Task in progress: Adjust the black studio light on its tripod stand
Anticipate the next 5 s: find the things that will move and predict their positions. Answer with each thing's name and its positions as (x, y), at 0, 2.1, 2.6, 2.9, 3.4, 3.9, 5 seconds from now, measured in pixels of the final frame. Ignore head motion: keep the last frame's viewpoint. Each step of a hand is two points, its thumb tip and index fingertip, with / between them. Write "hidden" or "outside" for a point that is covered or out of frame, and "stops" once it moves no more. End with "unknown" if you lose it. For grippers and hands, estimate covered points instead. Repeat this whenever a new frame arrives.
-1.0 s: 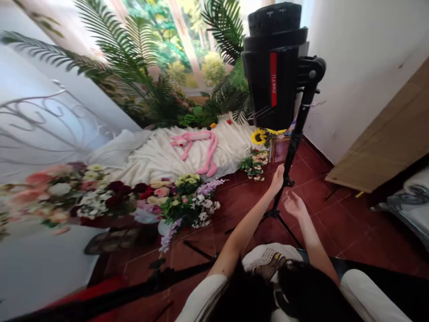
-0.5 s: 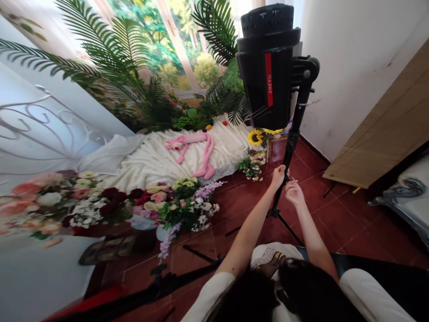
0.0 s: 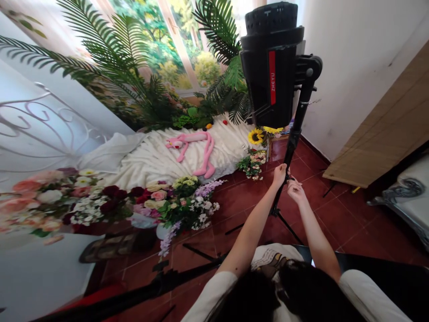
black studio light with red stripe on stand: (271, 67) (277, 93) (267, 128) (266, 127) (266, 122) stops
right hand: (293, 178)/(298, 184) (279, 149)/(293, 137) (279, 162)/(287, 153) (278, 163)/(287, 153) (290, 184)/(287, 188) (297, 179)/(298, 169) (290, 178)/(293, 180)

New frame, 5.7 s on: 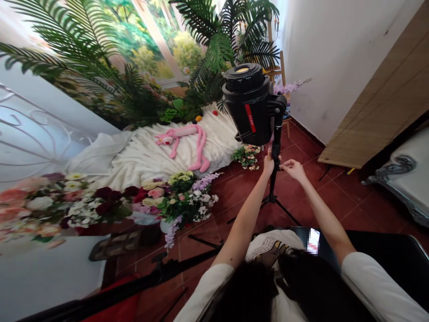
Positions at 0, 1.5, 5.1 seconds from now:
black studio light with red stripe on stand: (249, 105) (256, 123) hidden
left hand: (273, 148)/(279, 158) (172, 272)/(173, 274) (135, 285)/(152, 264)
right hand: (280, 166)/(283, 166) (195, 216)/(199, 217) (154, 262)/(160, 252)

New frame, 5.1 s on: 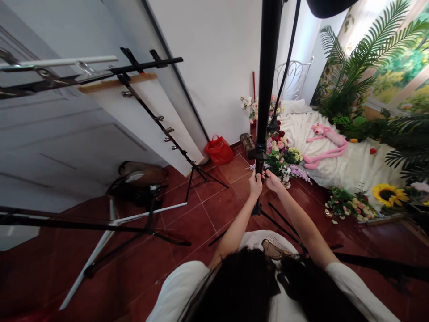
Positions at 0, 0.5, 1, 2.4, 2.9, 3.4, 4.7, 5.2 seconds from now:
black round dome lamp on stand: (332, 7) (331, 3) (306, 55) (310, 64) (309, 66) (311, 69) (297, 85) (297, 85)
left hand: (258, 173)/(263, 174) (255, 171)/(262, 174) (248, 169)/(259, 170) unknown
right hand: (263, 175)/(268, 175) (248, 157)/(254, 137) (250, 172)/(254, 166) (268, 174)/(264, 173) (263, 170)/(266, 173) (267, 171)/(264, 173) (273, 183)/(271, 184) (338, 240)/(335, 235)

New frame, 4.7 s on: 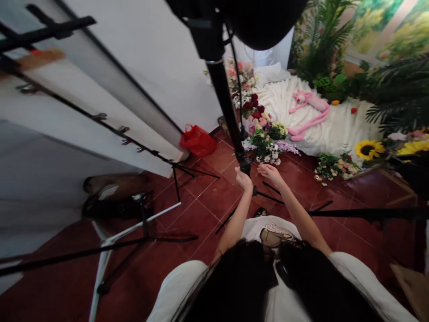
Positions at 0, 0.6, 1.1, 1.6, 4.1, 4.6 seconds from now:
left hand: (236, 169)/(245, 167) (300, 178)/(303, 179) (387, 202)/(387, 217) (390, 201)/(389, 217) unknown
right hand: (261, 165)/(259, 166) (330, 202)/(327, 199) (364, 233)/(365, 227) (388, 229)/(390, 242) (421, 194)/(409, 196) outside/(428, 197)

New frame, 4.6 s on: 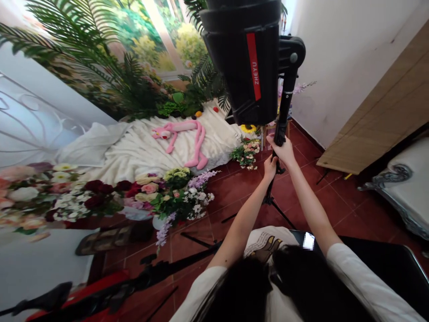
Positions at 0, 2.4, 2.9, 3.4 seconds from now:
black studio light with red stripe on stand: (245, 54) (243, 59) (245, 59) (244, 71)
right hand: (268, 139)/(271, 138) (280, 168)/(283, 174) (278, 167)/(281, 176) (279, 163)/(282, 178)

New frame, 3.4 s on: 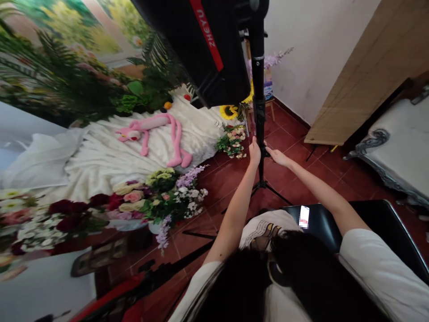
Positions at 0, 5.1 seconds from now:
right hand: (265, 146)/(270, 160) (106, 321)/(111, 302)

